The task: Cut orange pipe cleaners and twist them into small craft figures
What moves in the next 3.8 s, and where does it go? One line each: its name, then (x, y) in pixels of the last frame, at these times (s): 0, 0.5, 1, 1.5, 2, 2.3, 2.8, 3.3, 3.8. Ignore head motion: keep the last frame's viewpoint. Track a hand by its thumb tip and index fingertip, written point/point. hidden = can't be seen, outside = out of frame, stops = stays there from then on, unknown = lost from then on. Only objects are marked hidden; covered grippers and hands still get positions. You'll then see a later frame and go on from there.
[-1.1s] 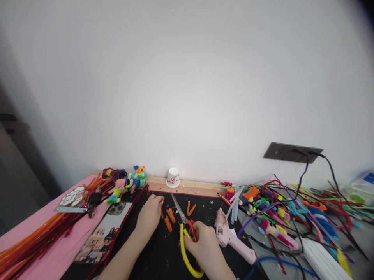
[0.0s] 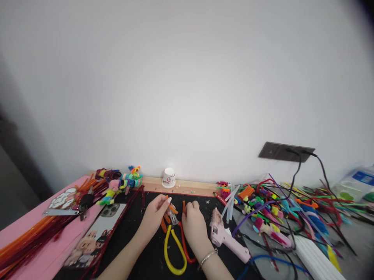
V-shaped orange pipe cleaner piece: (185, 207) (184, 207) (181, 208) (180, 211) (179, 210) (178, 209) (177, 205) (169, 212) (167, 206)
left hand: (173, 199)/(171, 206) (176, 202)/(174, 209) (179, 206)/(180, 211) (181, 208)/(181, 216) (180, 207)/(180, 217) (181, 209)/(180, 218) (181, 208)/(182, 215) (180, 211)/(179, 214) (181, 208)/(179, 211)
right hand: (189, 214)/(184, 212) (185, 213)/(184, 215) (181, 213)/(181, 220) (180, 215)/(181, 225) (180, 213)/(177, 220) (180, 213)/(178, 223) (179, 211)/(181, 220) (177, 213)/(178, 224) (178, 211)/(180, 220)

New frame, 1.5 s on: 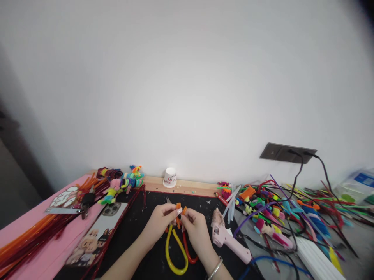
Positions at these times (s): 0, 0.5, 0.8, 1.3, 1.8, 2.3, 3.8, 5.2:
V-shaped orange pipe cleaner piece: (183, 212) (183, 212) (183, 211) (182, 207) (175, 213) (174, 208) stops

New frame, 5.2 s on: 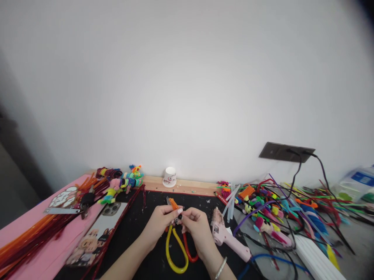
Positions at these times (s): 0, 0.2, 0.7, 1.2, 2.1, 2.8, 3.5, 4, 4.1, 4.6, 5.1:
V-shaped orange pipe cleaner piece: (175, 206) (174, 206) (173, 203) (174, 203) (181, 210) (184, 211) (186, 214) (185, 216) (185, 217) (184, 214) (182, 212)
short curved orange pipe cleaner piece: (172, 203) (172, 203) (171, 200) (171, 200) (179, 209) (182, 211) (182, 216) (182, 218) (182, 219) (181, 215) (176, 204)
left hand: (183, 208)/(184, 214) (183, 209)/(185, 209) (181, 206)/(179, 215) (182, 205)/(179, 216) (187, 215)/(183, 226) (187, 220)/(181, 229) (184, 218)/(184, 227) (183, 218)/(182, 226) (183, 219)/(182, 226) (180, 211)/(182, 220) (180, 208)/(180, 214)
right hand: (180, 216)/(181, 219) (181, 217)/(180, 219) (177, 217)/(178, 217) (178, 217)/(179, 223) (183, 210)/(186, 222) (184, 208)/(186, 220) (187, 210)/(189, 220) (189, 210)/(189, 218) (189, 209)/(190, 218) (189, 208)/(191, 219) (186, 208)/(184, 220)

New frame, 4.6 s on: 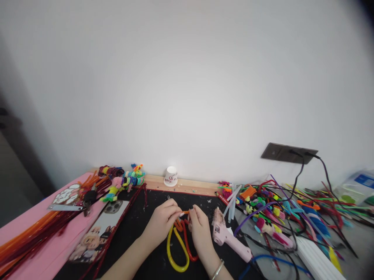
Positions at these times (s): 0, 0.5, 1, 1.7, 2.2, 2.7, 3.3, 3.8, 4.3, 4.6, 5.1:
scissors with yellow and red handles: (177, 231) (177, 231) (177, 231) (177, 231) (177, 231) (177, 226) (183, 212) (181, 214) (183, 215) stops
V-shaped orange pipe cleaner piece: (185, 213) (183, 211) (182, 224) (183, 229) (180, 232) (179, 225) (184, 209) (185, 213) hidden hidden hidden
short curved orange pipe cleaner piece: (182, 214) (177, 203) hidden hidden hidden (168, 194) (157, 189) (160, 194) (161, 192) (166, 192) (172, 201)
left hand: (181, 210)/(183, 219) (182, 207)/(181, 213) (184, 218)/(180, 224) (186, 222)/(180, 226) (186, 224)/(181, 230) (172, 195)/(169, 201) (161, 187)/(159, 190) (162, 188)/(162, 191) (163, 189)/(162, 193) (168, 191)/(167, 199) (175, 197)/(174, 206)
right hand: (190, 207)/(192, 218) (187, 208)/(185, 219) (187, 212)/(188, 219) (184, 212)/(187, 222) (180, 213)/(185, 224) (182, 230)/(184, 227) (189, 226)/(189, 208) (180, 224)/(185, 219) (181, 227)/(184, 219) (181, 226)/(182, 222) (183, 223)/(184, 222)

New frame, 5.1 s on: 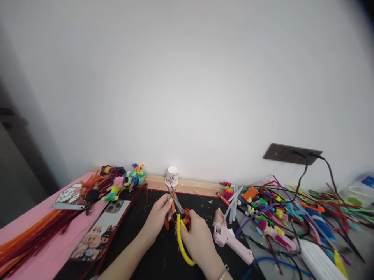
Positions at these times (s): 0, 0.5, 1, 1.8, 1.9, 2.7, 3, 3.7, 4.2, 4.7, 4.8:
scissors with yellow and red handles: (182, 217) (182, 217) (183, 217) (184, 217) (184, 216) (187, 208) stops
folded orange pipe cleaner piece: (167, 225) (167, 225) (167, 225) (167, 225) (167, 225) (160, 229) (161, 230) stops
long dark red pipe cleaner: (123, 222) (123, 222) (123, 222) (123, 222) (123, 222) (123, 222) (123, 222) (124, 222) (126, 221) (162, 227) (166, 229)
left hand: (176, 197)/(174, 207) (174, 197)/(173, 206) (175, 199)/(175, 208) (169, 194)/(166, 202) (167, 194)/(165, 201) (155, 213)/(156, 215) (163, 211)/(164, 211) (135, 201)/(139, 193) (149, 179)/(149, 178) (164, 191)/(163, 190) (165, 192)/(163, 192)
right hand: (184, 224)/(184, 223) (179, 230)/(184, 221) (182, 226)/(184, 222) (186, 222)/(187, 222) (188, 223)/(188, 217) (194, 218)/(189, 205) (192, 217)/(187, 206) (190, 214)/(186, 215) (188, 214)/(184, 210) (168, 236)/(170, 214) (172, 233)/(168, 213)

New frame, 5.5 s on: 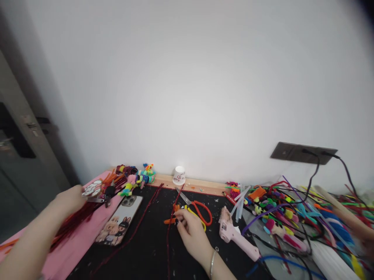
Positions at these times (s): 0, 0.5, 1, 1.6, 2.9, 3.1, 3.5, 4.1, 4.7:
bunch of long orange pipe cleaners: (68, 219) (64, 221) (96, 185) (148, 218) (143, 220) stops
right hand: (181, 224)/(174, 217) (181, 223)/(173, 221) (181, 221)/(175, 220) (189, 209)/(185, 216) (189, 210)/(185, 220) (189, 211)/(186, 221) (188, 211)/(184, 221) (189, 212)/(185, 220) (199, 206)/(190, 205)

